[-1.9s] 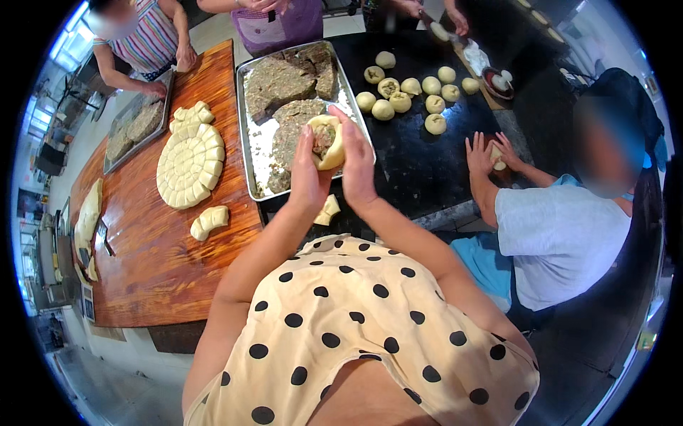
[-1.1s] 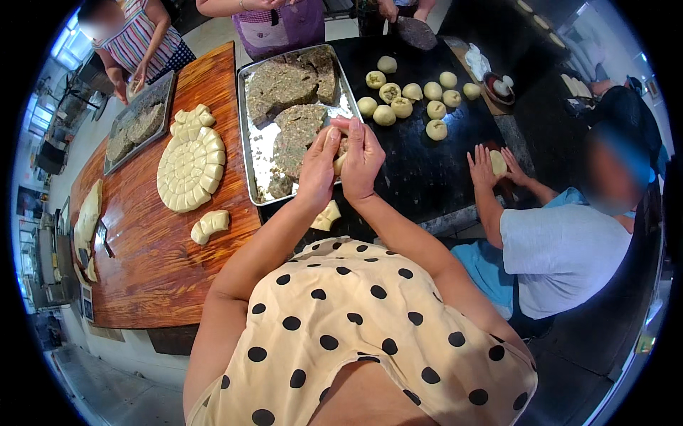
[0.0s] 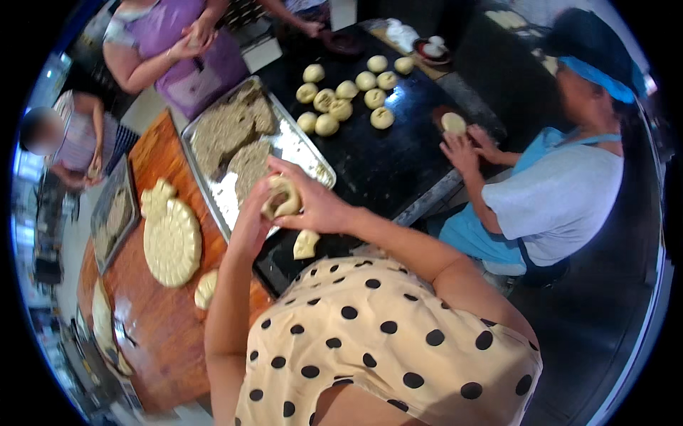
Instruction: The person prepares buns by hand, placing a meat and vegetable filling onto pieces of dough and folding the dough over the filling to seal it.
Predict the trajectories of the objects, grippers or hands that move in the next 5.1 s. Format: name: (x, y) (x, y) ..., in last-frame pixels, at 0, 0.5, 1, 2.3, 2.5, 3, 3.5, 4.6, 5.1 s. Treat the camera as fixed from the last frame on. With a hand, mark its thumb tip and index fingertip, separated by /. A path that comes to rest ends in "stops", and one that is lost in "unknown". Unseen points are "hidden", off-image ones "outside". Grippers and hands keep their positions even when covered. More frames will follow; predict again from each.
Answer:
pale filled dough bun: (281, 198) (311, 191) (329, 197) (314, 196) (307, 200) (294, 211) (293, 212) (312, 208) (344, 185)
left hand: (262, 176)/(277, 167) (300, 180)/(301, 165) (318, 182)/(318, 161) (285, 174)/(314, 161) (279, 175)/(306, 163) (273, 168)/(314, 158) (270, 157)/(311, 150) (291, 171)/(315, 166) (305, 151)/(339, 157)
right hand: (276, 219)/(272, 162) (299, 213)/(293, 160) (307, 210)/(302, 170) (282, 196)/(286, 180) (286, 196)/(281, 179) (281, 212)/(273, 187) (283, 223)/(270, 188) (297, 196)/(292, 184) (323, 176)/(324, 154)

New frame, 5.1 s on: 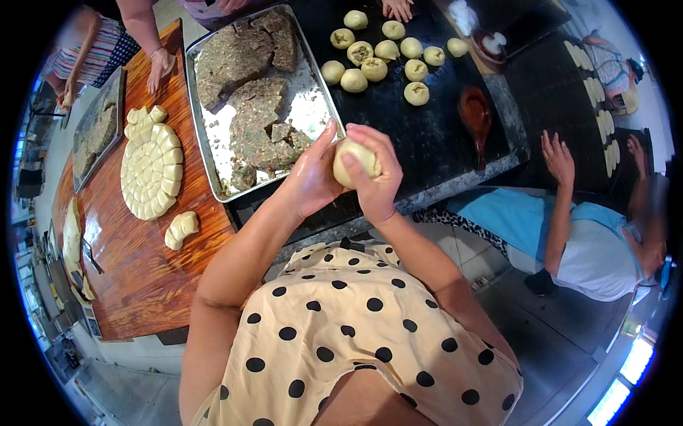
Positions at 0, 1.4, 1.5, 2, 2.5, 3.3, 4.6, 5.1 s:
pale filled dough bun: (355, 163) (340, 159) (350, 158) (346, 157) (354, 168) (441, 84) stops
pale dough piece: (299, 205) (299, 205) (299, 205) (299, 205) (299, 205) (301, 201) (377, 184) (375, 181)
left hand: (325, 120)/(362, 136) (326, 105)/(355, 119) (329, 95)/(364, 112) (334, 91)/(376, 102) (347, 126)/(366, 132) (305, 226)/(285, 201) (342, 224)/(343, 207) (313, 226)/(319, 204)
right hand: (341, 160)/(349, 133) (322, 167)/(329, 116) (326, 165)/(329, 123) (344, 145)/(339, 126) (370, 138)/(363, 131) (377, 156)/(375, 141) (378, 160)/(389, 149) (372, 150)/(390, 133)

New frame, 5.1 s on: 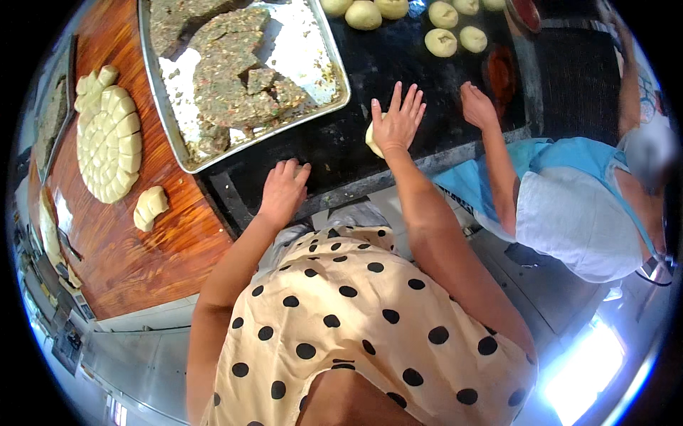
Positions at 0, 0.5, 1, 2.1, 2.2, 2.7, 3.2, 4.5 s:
pale dough piece: (377, 138) (379, 140) (378, 133) (339, 163) (358, 140) (369, 128) (372, 135) (360, 146)
left hand: (302, 191)/(309, 166) (293, 192)/(301, 172) (291, 189)/(295, 163) (313, 142)/(336, 137) (318, 148)/(324, 142) (322, 169)/(328, 166) (318, 191)/(323, 187) (339, 161)/(332, 132)
right hand: (376, 102)/(400, 84) (377, 92)/(401, 78) (376, 118)/(401, 98) (357, 148)/(358, 139) (374, 132)/(377, 125) (381, 87)/(405, 71) (356, 95)/(383, 75) (368, 154)/(373, 147)

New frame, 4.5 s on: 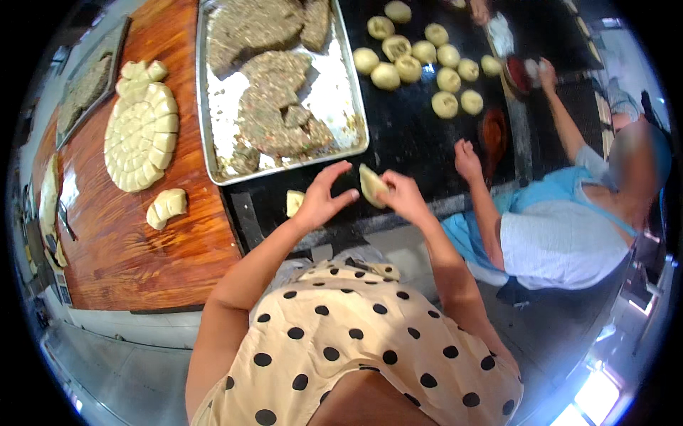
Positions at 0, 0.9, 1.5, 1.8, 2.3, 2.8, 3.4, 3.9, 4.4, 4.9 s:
pale dough piece: (372, 186) (317, 214) (287, 165) (305, 151) (325, 149) (325, 137) (302, 125) (307, 121) (289, 112) (309, 119)
chunk of meat and vegetable filling: (318, 133) (323, 135) (336, 130) (313, 149) (326, 147) (325, 136) (304, 122) (309, 117) hidden hidden
left hand: (354, 195)/(350, 171) (313, 211)/(321, 201) (277, 156)/(286, 151) (297, 135)/(310, 130) (306, 138)/(316, 127) (325, 132)/(329, 118) (290, 101)/(299, 104) (280, 91)/(307, 92) (274, 95)/(297, 98) (302, 90)/(315, 103)
right hand: (378, 195)/(382, 189) (338, 145)/(325, 119) (341, 143)/(339, 118) (329, 162)/(316, 130) (369, 122)/(341, 110) (345, 119)/(337, 105) (314, 94)/(307, 90) (335, 83)/(321, 85) (296, 95)/(294, 82) (312, 104)/(304, 94)

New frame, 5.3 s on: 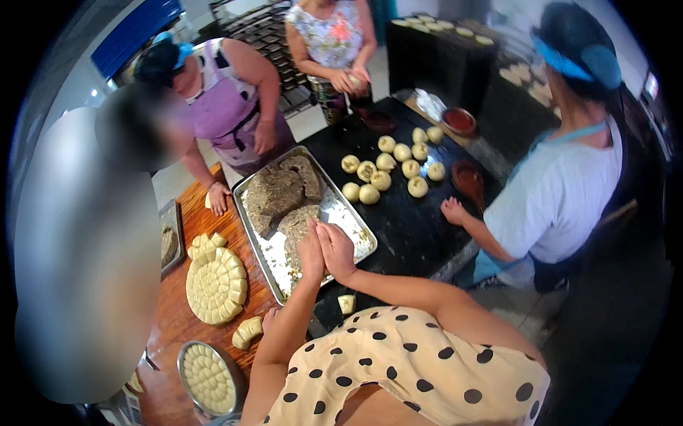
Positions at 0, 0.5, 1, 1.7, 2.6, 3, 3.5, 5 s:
pale dough piece: (319, 243) (314, 251) (333, 242) (325, 247) (320, 241) (326, 242) (335, 246) (370, 246)
chunk of meat and vegetable filling: hidden hidden (334, 241) (324, 244) (319, 237) (330, 241) (336, 243) (374, 247)
left hand: (315, 220)/(326, 236) (300, 235)/(313, 231) (307, 218)/(330, 220) (306, 229)/(323, 239) (298, 235)/(313, 223) (318, 228)/(330, 227) (336, 235)/(337, 229) (370, 240)/(368, 227)
right hand: (321, 228)/(316, 224) (316, 233)/(309, 227) (341, 212)/(328, 217) (322, 226)/(313, 222) (325, 214)/(319, 204) (330, 224)/(322, 223) (329, 264)/(330, 215) (360, 262)/(352, 230)

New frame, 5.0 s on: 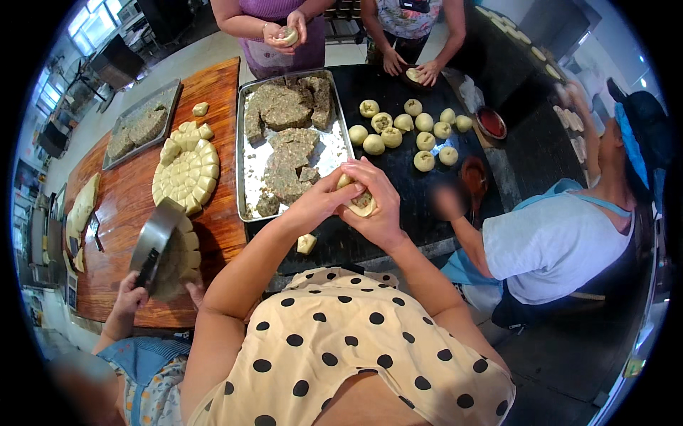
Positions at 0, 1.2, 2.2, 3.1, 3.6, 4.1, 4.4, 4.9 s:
pale dough piece: (357, 195) (362, 197) (340, 203) (319, 189) (320, 183) (304, 188) (319, 204) (330, 187)
chunk of meat and vegetable filling: (361, 197) (362, 194) (341, 201) (324, 192) (331, 183) hidden hidden hidden
left hand: (359, 188)/(363, 174) (346, 176)/(362, 179) (312, 166)/(344, 163) (308, 152)/(342, 152) (309, 145)/(342, 145) (296, 153)/(323, 158) (320, 138)/(354, 152) (319, 158)/(344, 166)
right hand: (340, 207)/(347, 168) (343, 195)/(351, 167) (317, 195)/(324, 192) (295, 193)/(308, 168) (302, 177)/(314, 167) (290, 195)/(290, 149) (311, 194)/(306, 173) (313, 197)/(346, 144)

